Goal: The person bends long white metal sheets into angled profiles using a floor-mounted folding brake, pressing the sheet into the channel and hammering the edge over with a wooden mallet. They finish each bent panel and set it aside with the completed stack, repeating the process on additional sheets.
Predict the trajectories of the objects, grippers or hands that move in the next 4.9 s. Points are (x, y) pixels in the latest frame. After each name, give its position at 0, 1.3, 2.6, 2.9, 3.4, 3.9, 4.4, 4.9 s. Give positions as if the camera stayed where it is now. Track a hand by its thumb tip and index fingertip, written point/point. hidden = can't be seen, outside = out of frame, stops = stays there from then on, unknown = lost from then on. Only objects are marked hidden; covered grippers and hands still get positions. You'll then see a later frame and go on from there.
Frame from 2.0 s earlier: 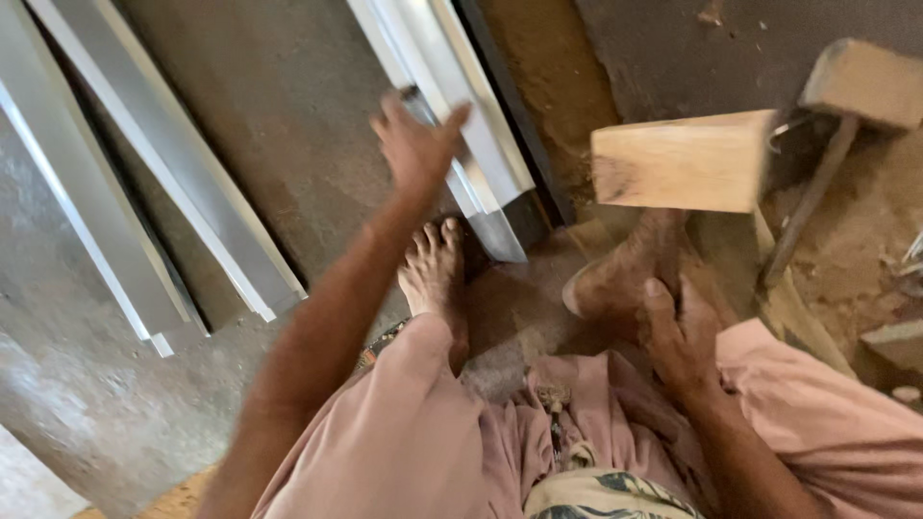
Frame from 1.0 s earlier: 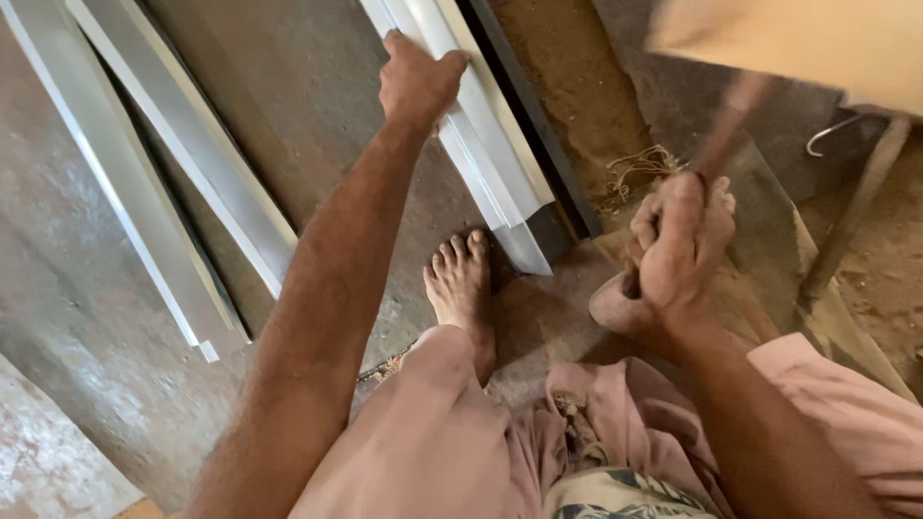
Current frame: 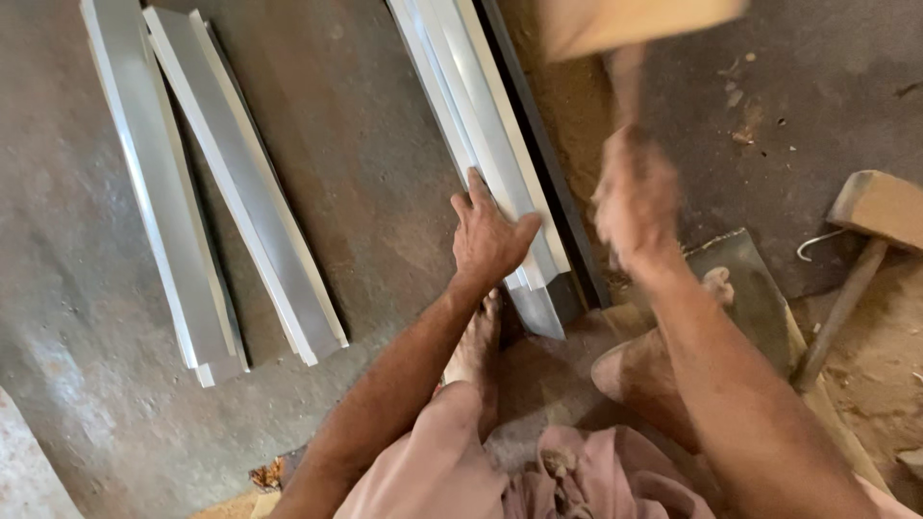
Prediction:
light wooden mallet: (632, 50) (712, 17) outside outside (741, 207) (714, 195) outside outside
long folded white metal sheet: (473, 115) (481, 149) (479, 146) (484, 146) (453, 66) (487, 150) stops
left hand: (536, 220)/(465, 171) (516, 177)/(454, 138) (510, 176)/(451, 137) (519, 170)/(451, 134) (438, 113)/(412, 0) (494, 197)/(546, 176) (516, 166)/(445, 127) (515, 168)/(445, 127)
right hand: (620, 145)/(604, 189) (637, 150)/(612, 184) outside (565, 32)/(566, 76) (702, 269)/(700, 294) (686, 262)/(691, 284) (650, 47)/(620, 94) outside/(565, 26)

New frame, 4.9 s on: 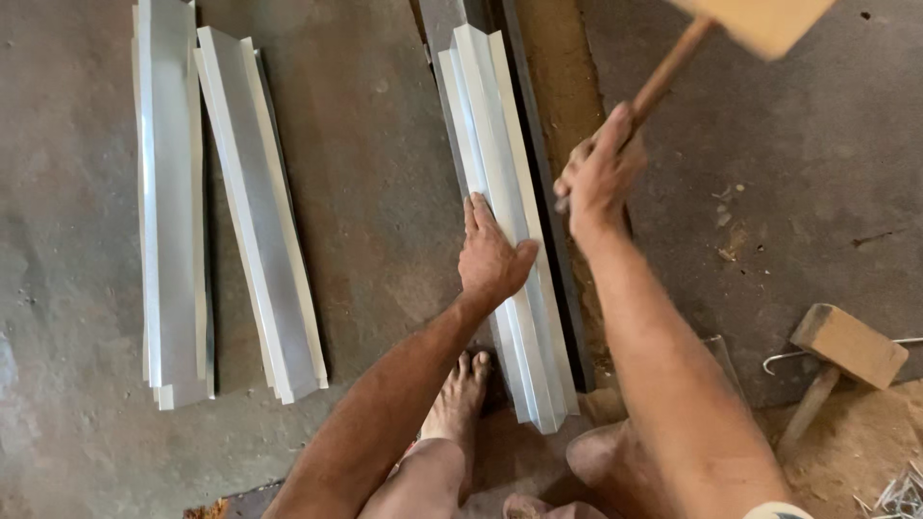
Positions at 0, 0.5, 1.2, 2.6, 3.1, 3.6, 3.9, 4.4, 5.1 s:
light wooden mallet: (707, 29) (593, 97) (681, 160) (610, 362) (674, 405) (589, 453) (726, 349) (606, 92) (736, 307)
long folded white metal sheet: (505, 228) (504, 220) (509, 221) (507, 265) (507, 266) (509, 258) (513, 269) (514, 295) (246, 193)
left hand: (530, 246)/(471, 194) (525, 243)/(470, 195) (540, 258)/(475, 204) (511, 220)/(495, 213) (514, 218)/(495, 216) (518, 200)/(483, 189) (548, 285)/(484, 229) (548, 318)/(491, 261) (271, 216)/(230, 201)
right hand: (629, 110)/(603, 139) (585, 190)/(574, 219) (648, 258)/(628, 282) (639, 474)/(627, 471) (635, 511)/(630, 503) outside (698, 458)/(694, 446) (597, 210)/(597, 224) (698, 377)/(685, 388)

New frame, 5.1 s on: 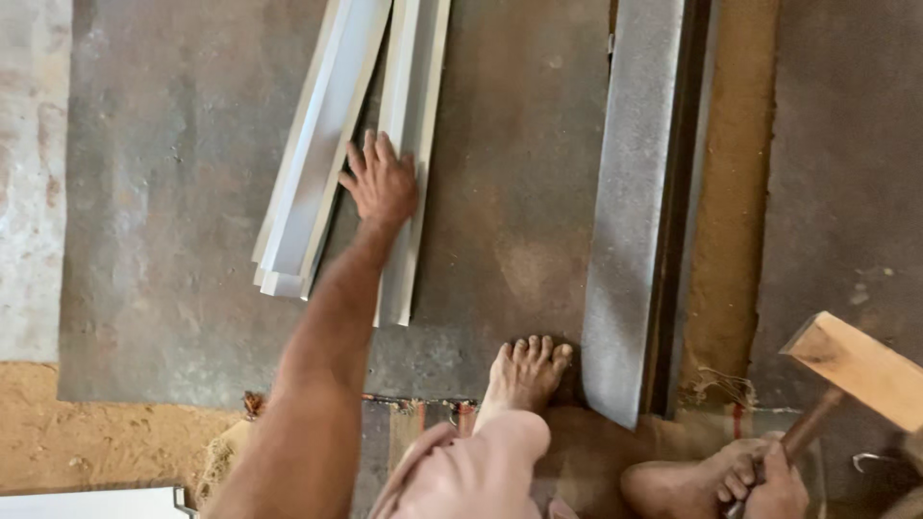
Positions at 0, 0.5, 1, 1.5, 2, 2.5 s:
light wooden mallet: (848, 386) (827, 377) (826, 381) (830, 379) (880, 433) (874, 510)
long folded white metal sheet: (411, 123) (409, 141) stops
long folded white metal sheet: (329, 123) (327, 128) (328, 122) (324, 120) (658, 238) (649, 270)
left hand: (413, 152)/(381, 127) (333, 204)/(277, 134) (327, 210)/(280, 142) (311, 165)/(292, 103) (663, 272)/(615, 215) (656, 238)/(618, 192)
right hand: (779, 443)/(759, 449) (782, 438)/(762, 447) (779, 441)/(760, 449) (773, 437)/(754, 448) (772, 487)/(757, 492) outside

